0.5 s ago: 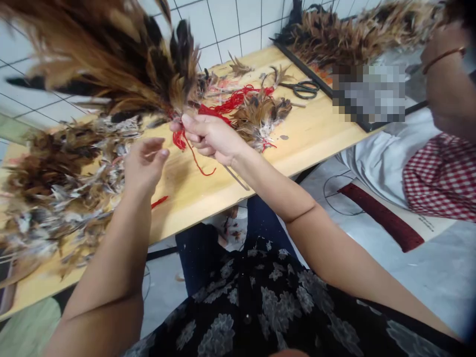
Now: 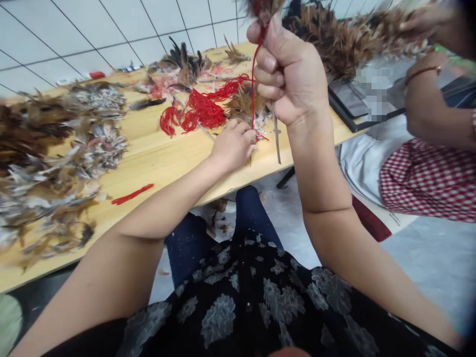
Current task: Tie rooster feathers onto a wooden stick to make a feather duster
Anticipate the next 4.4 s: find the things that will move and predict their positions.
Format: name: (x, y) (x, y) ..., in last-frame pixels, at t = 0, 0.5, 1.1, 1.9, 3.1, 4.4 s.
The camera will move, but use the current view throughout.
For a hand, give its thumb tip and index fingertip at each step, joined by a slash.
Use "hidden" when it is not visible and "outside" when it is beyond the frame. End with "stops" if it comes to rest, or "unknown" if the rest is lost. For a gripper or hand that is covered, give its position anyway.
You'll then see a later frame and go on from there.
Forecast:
feather duster on a wooden stick: (263, 8) outside (71, 20) (56, 91) (51, 95) (58, 18)
red binding string: (253, 84) (247, 99) (180, 140) (159, 143) (154, 148) (146, 120)
small brown rooster feather: hidden (208, 136) (98, 115) (139, 128) hidden hidden
left hand: (251, 146)/(253, 141) (205, 136)/(205, 136) (93, 118)/(106, 115) (135, 136)/(146, 135) (135, 133)/(147, 135) (138, 124)/(140, 134)
right hand: (242, 14)/(244, 32) (256, 49)/(249, 62) (160, 100)/(158, 107) (161, 141)/(153, 143) (128, 146)/(158, 147) (141, 99)/(159, 110)

